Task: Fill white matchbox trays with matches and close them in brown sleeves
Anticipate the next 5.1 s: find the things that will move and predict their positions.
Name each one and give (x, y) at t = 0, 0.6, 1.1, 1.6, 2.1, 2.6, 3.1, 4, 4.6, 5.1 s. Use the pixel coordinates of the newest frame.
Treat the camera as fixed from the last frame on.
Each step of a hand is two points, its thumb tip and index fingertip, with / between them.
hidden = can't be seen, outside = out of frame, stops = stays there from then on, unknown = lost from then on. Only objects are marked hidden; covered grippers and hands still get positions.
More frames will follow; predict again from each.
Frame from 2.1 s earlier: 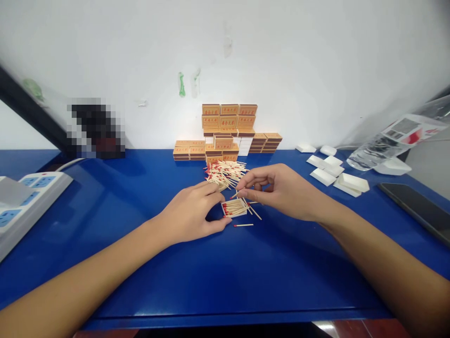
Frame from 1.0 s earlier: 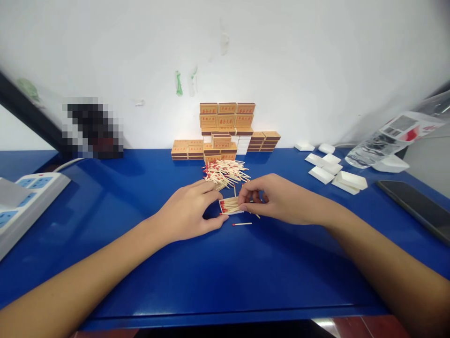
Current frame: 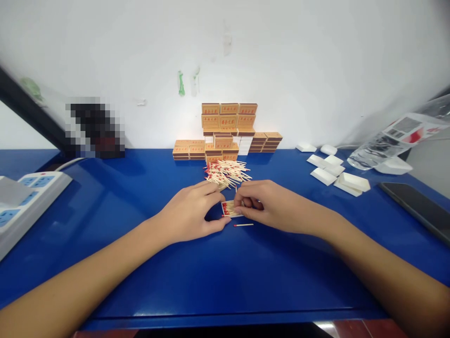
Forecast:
red-tipped wooden match: (243, 225) (243, 225) (243, 225) (243, 225) (243, 225) (243, 225) (243, 225) (245, 228) (256, 202) (251, 200)
right hand: (237, 207)/(246, 214) (234, 215)/(236, 220) (231, 220)/(237, 223) (242, 210)/(247, 213) (235, 213)/(245, 215) (234, 212)/(235, 217) (237, 214)/(236, 217) (255, 226)/(261, 232) (254, 194)/(265, 200) (260, 204)/(266, 207)

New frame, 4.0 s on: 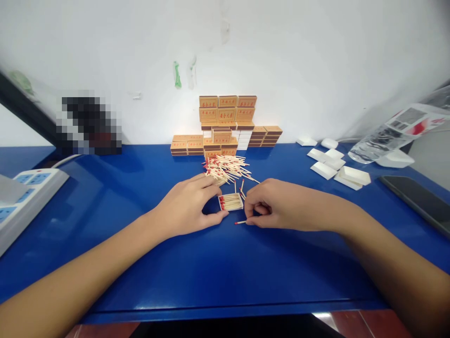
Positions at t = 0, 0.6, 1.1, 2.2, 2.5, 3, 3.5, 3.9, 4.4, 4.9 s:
white matchbox tray with matches: (231, 202) (232, 199) (233, 202) (225, 184) (226, 185) (226, 188) (231, 198) (233, 207) stops
red-tipped wooden match: (243, 223) (254, 197) (250, 195) hidden hidden hidden hidden hidden hidden hidden
red-tipped wooden match: hidden hidden hidden hidden hidden hidden hidden (254, 192) (235, 201) hidden
left hand: (226, 210)/(219, 202) (226, 206)/(222, 197) (228, 210)/(222, 201) (221, 191)/(211, 186) (222, 193)/(213, 185) (222, 196)/(216, 189) (225, 205)/(224, 194) (228, 214)/(223, 205) (228, 215)/(223, 205) (228, 218)/(224, 206)
right hand: (253, 221)/(259, 227) (252, 189)/(263, 195) (258, 199)/(264, 202) (235, 199)/(248, 201) (243, 197)/(249, 200) (247, 196)/(248, 200) (239, 193)/(241, 194) (258, 191)/(263, 191) (241, 201)/(244, 205) (246, 187)/(240, 188)

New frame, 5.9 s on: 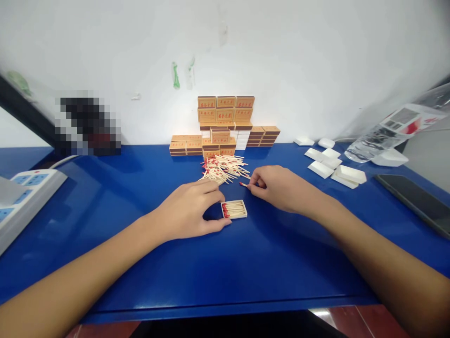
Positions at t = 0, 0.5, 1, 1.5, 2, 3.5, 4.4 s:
red-tipped wooden match: (244, 185) (236, 197) hidden hidden hidden hidden hidden
red-tipped wooden match: hidden hidden hidden (235, 193) (230, 201) hidden hidden
right hand: (253, 186)/(256, 192) (243, 199)/(249, 203) (245, 192)/(247, 196) (244, 191)/(250, 196) (244, 206)/(245, 212) (256, 177)/(260, 184) (250, 208)/(254, 215)

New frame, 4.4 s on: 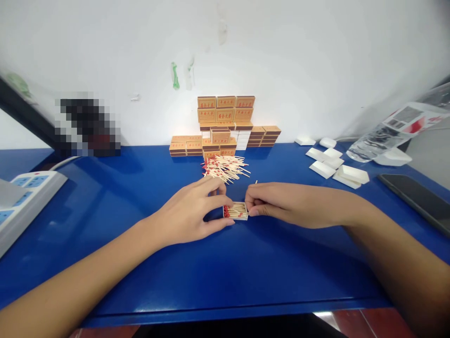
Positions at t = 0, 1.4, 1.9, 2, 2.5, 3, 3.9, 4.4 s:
red-tipped wooden match: hidden (244, 197) (239, 189) (239, 189) (239, 189) (238, 195) (233, 199) hidden
left hand: (233, 221)/(232, 209) (239, 226)/(230, 219) (230, 214)/(235, 212) (231, 213)/(234, 212) (231, 214)/(233, 212) (232, 214)/(231, 210) (232, 214)/(228, 208) (233, 213)/(227, 209)
right hand: (251, 209)/(255, 217) (247, 194)/(257, 202) (246, 188)/(252, 195) (246, 187)/(251, 195) (248, 188)/(250, 195) (245, 194)/(252, 202) (237, 196)/(240, 200) (243, 193)/(245, 196)

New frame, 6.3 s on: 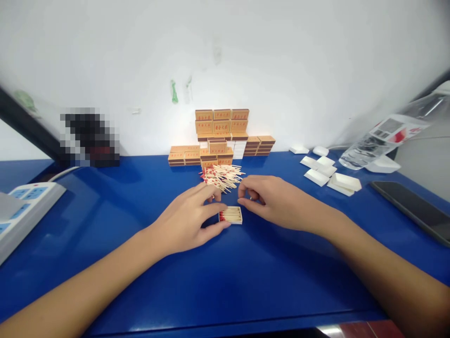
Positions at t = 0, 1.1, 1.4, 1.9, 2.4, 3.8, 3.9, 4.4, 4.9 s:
white matchbox tray with matches: (231, 215) (230, 213) (230, 213) (230, 213) (240, 186) (243, 181) (242, 177) (240, 172) (242, 176)
brown matchbox sleeve: (253, 139) (254, 152) (232, 174) (215, 181) (215, 184) (216, 186) (216, 182) stops
left hand: (229, 221)/(229, 213) (230, 226)/(234, 210) (224, 204)/(220, 174) (213, 191)/(212, 172) (213, 195)/(214, 173) (213, 194)/(216, 175) (213, 191)/(216, 176) (212, 187)/(215, 171) (212, 187)/(216, 169)
right hand: (245, 199)/(247, 202) (256, 150)/(267, 160) (234, 177)/(245, 186) (235, 234)/(238, 210) (251, 196)/(246, 183) (250, 188)/(247, 178) (247, 184)/(246, 174) (245, 180)/(245, 170) (243, 178)/(244, 171)

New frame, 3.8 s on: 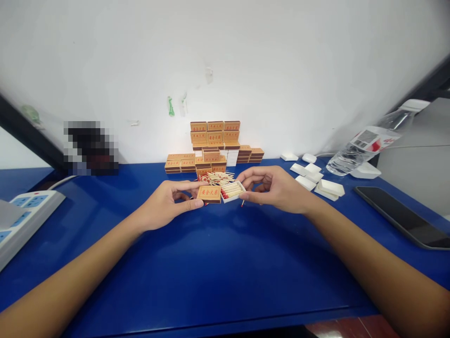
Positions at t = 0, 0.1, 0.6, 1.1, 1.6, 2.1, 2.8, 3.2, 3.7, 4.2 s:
brown matchbox sleeve: (209, 194) (209, 191) (209, 186) (210, 188) (215, 192) (216, 192) (219, 192) (213, 185) (168, 152) (187, 153)
left hand: (206, 203)/(209, 184) (206, 200)/(210, 185) (204, 196)/(208, 181) (205, 196)/(209, 179) (208, 201)/(212, 182) (209, 202)/(212, 182) (213, 200)/(212, 178) (210, 195)/(208, 174) (167, 156)/(161, 148) (186, 156)/(183, 153)
right hand: (238, 197)/(237, 186) (236, 193)/(236, 184) (233, 190)/(235, 179) (232, 188)/(235, 180) (228, 188)/(231, 190) (228, 185)/(225, 188) (243, 180)/(222, 164) (236, 185)/(213, 173) (239, 176)/(229, 174) (245, 172)/(241, 180)

